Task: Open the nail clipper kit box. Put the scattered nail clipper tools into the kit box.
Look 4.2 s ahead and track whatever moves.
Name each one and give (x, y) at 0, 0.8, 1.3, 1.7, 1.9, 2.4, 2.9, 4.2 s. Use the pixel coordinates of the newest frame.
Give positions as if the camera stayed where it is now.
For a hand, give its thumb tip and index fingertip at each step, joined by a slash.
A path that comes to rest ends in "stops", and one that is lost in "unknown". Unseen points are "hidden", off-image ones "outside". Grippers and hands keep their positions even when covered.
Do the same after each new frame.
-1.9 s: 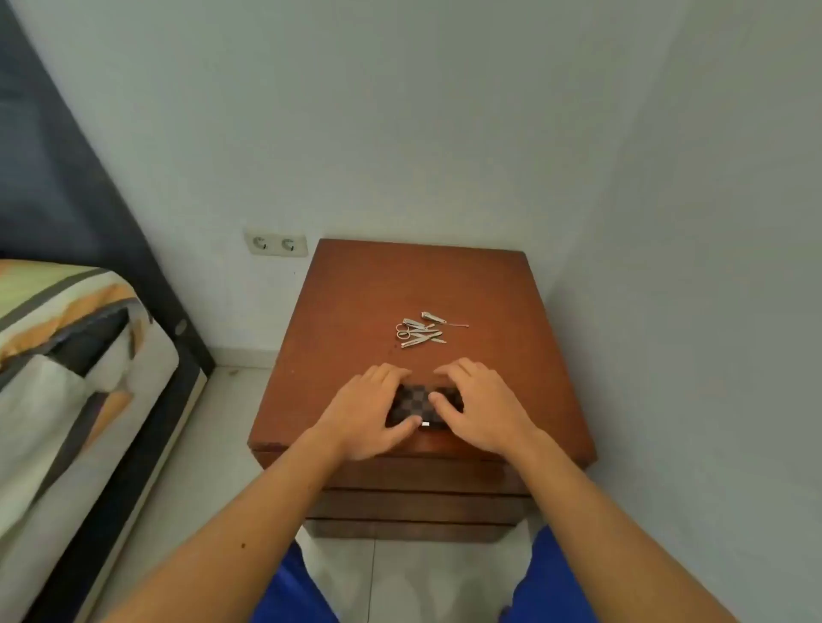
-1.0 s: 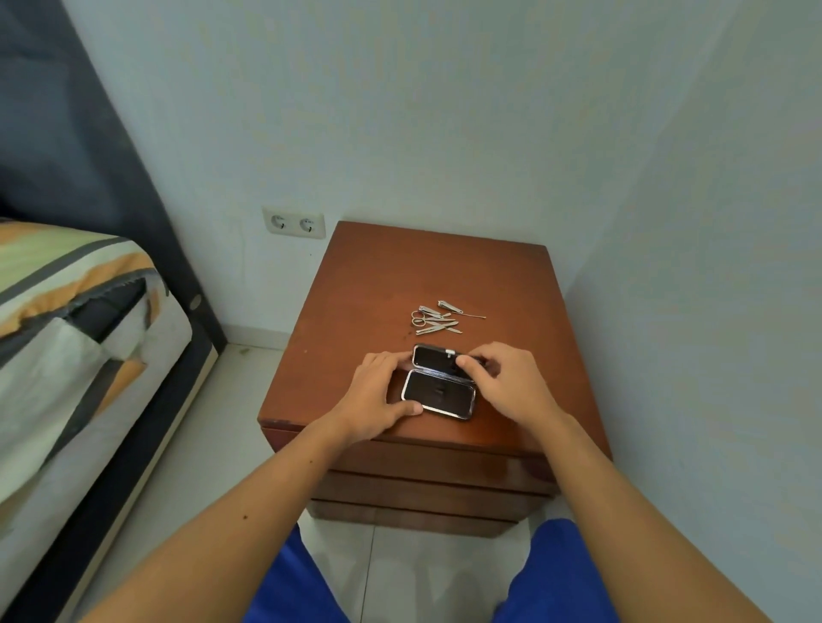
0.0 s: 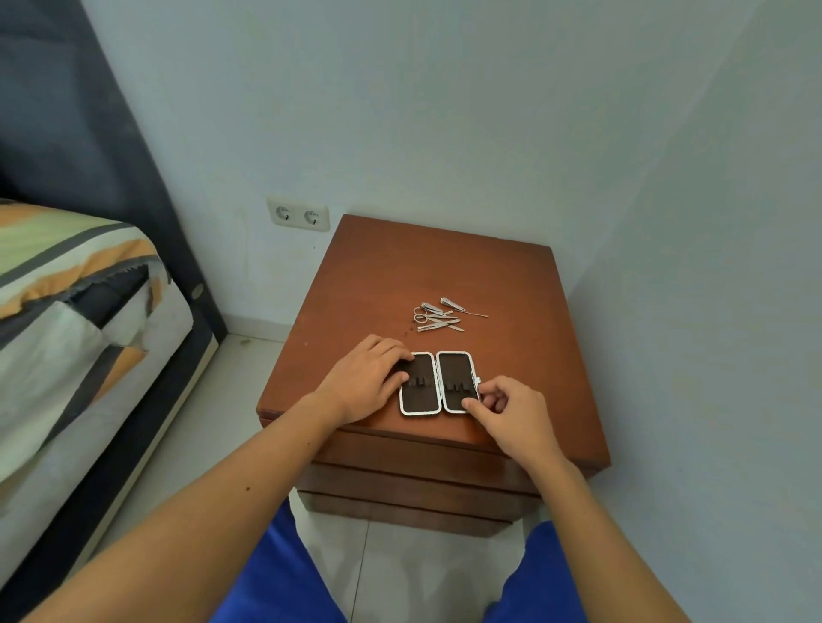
silver nail clipper: (432, 308) (432, 308) (432, 308) (432, 308) (432, 308) (424, 304) (436, 310) (445, 382)
left hand: (407, 368)/(410, 349) (402, 368)/(400, 348) (414, 412)/(401, 346) stops
right hand: (466, 403)/(476, 397) (461, 417)/(476, 400) (449, 417)/(461, 354) (438, 326)/(433, 318) (429, 323)/(424, 319) (425, 304)/(424, 304) (432, 321)/(426, 303) (442, 396)/(444, 372)

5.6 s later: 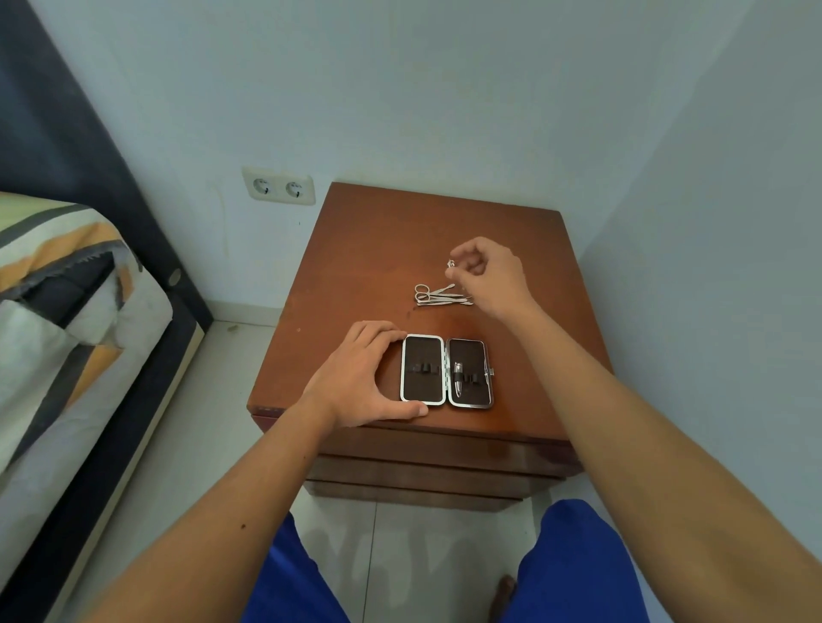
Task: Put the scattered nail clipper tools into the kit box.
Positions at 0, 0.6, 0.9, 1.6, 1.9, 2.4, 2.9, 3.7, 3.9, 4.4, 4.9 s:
silver slanted nail clipper: (452, 267) (475, 354) (475, 360) (483, 379) (475, 372) stops
metal cuticle pusher: (441, 303) (441, 303) (441, 303) (441, 303) (441, 303) (441, 303) (441, 303) (442, 295) (443, 306) (428, 332) (423, 358)
right hand: (448, 273)/(453, 260) (468, 358)/(470, 341) (468, 356)/(469, 342) (477, 397)/(477, 361) (473, 389)/(470, 354) (470, 388)/(466, 353) (468, 334)/(466, 326) (444, 300)/(441, 295) (439, 306)/(429, 282) (425, 325)/(427, 304) (419, 349)/(417, 326)

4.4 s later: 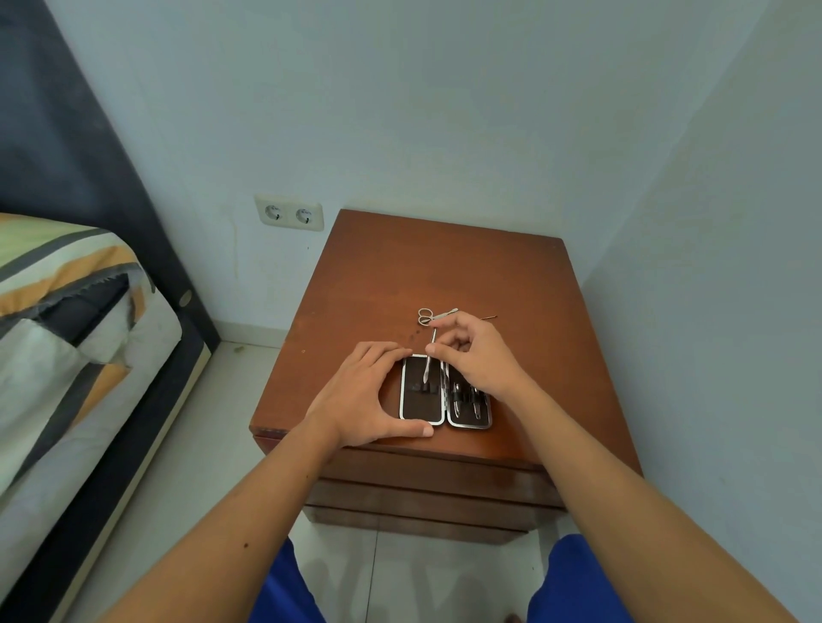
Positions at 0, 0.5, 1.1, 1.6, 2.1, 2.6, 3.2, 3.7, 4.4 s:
metal cuticle pusher: (430, 356) (425, 382) (425, 390) stops
small silver scissors: (432, 317) (432, 317) (432, 317) (432, 317) (432, 322) (466, 348) (465, 371) (467, 384) (466, 391)
right hand: (427, 349)/(430, 328) (422, 373)/(420, 350) (421, 411)/(421, 356) (430, 312)/(431, 296) (423, 328)/(432, 319) (458, 336)/(457, 326) (454, 360)/(454, 349) (459, 409)/(456, 364) (451, 326)/(448, 320)

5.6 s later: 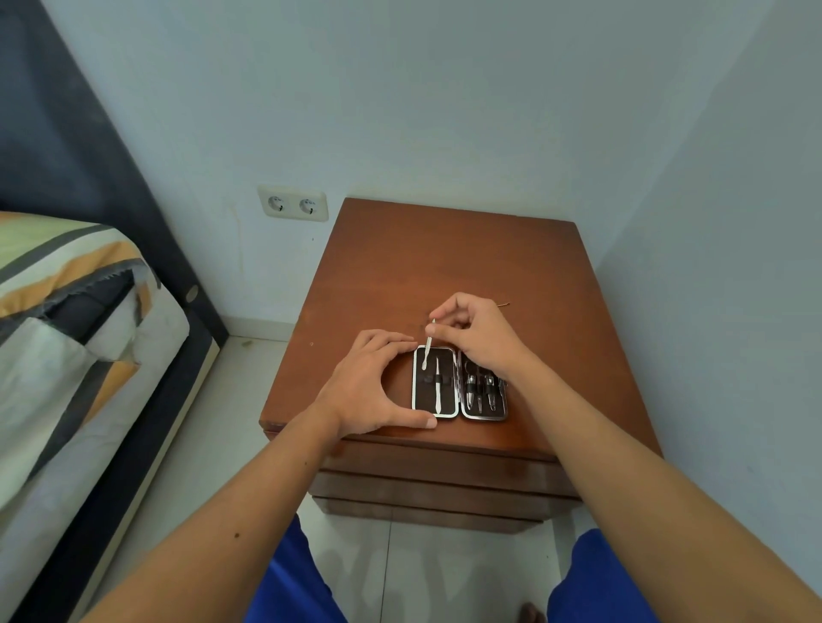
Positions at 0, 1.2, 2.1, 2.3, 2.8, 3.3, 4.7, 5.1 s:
slim metal cuticle knife: (429, 344) (421, 382) stops
flat metal tweezers: (463, 312) (463, 312) (463, 312) (460, 313) (457, 326) (448, 346) (448, 384) (446, 384)
right hand: (427, 331)/(435, 322) (418, 392)/(419, 352) (469, 303)/(468, 301) (465, 308)/(463, 315) (463, 327)/(446, 305) (448, 346)/(452, 326) (447, 387)/(452, 361) (493, 307)/(490, 306)

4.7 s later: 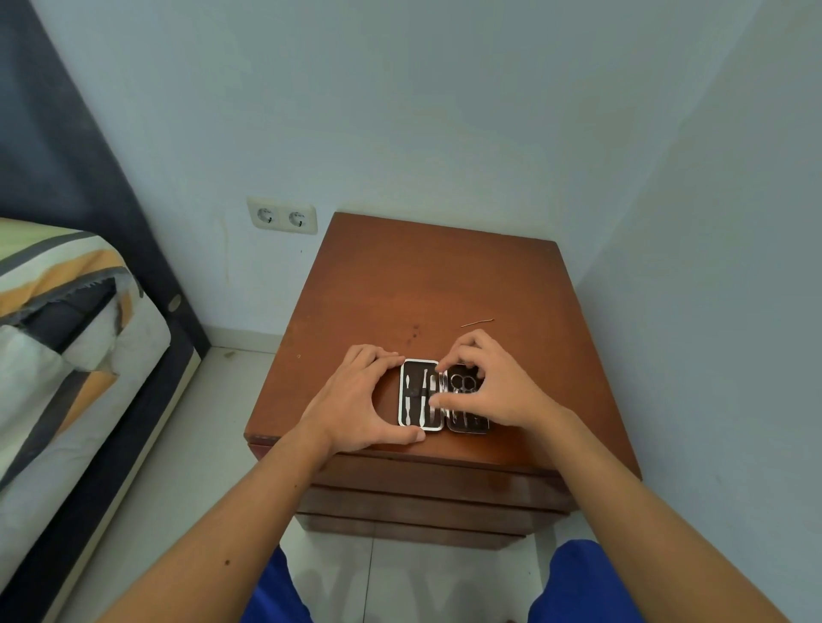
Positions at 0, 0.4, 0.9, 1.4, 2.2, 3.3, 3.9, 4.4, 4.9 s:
thin metal ear pick: (478, 322) (476, 321) (454, 324) (416, 358) (414, 387) (416, 390) stops
right hand: (432, 400)/(438, 374) (478, 322)/(475, 321) (456, 323)/(446, 299) (416, 357)/(417, 340) (410, 396)/(411, 355) (411, 412)/(410, 370) (413, 412)/(417, 365) (418, 412)/(413, 359) (416, 413)/(421, 366)

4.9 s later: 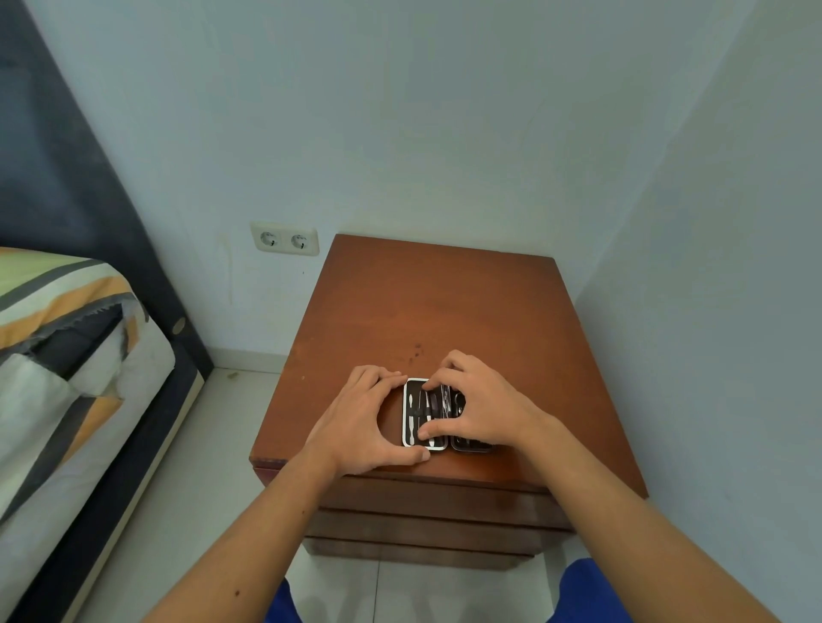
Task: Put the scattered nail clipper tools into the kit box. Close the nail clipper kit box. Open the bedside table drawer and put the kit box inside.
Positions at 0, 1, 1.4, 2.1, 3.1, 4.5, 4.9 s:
checkered manicure kit case: (448, 415) (448, 415) (458, 391) (450, 394) (423, 413) stops
wooden bedside table drawer: (433, 505) (433, 505) (433, 505) (433, 505) (433, 505) (448, 557) (449, 594)
left hand: (430, 450)/(405, 370) (430, 450)/(407, 371) (434, 450)/(409, 373) (433, 449)/(408, 370) (412, 418)/(407, 393) (299, 499)/(270, 444) (278, 553)/(238, 498)
right hand: (419, 433)/(423, 385) (478, 409)/(484, 396) (479, 365)/(476, 352) (450, 418)/(453, 373) (435, 417)/(435, 398) (597, 518)/(621, 491) (610, 586)/(653, 544)

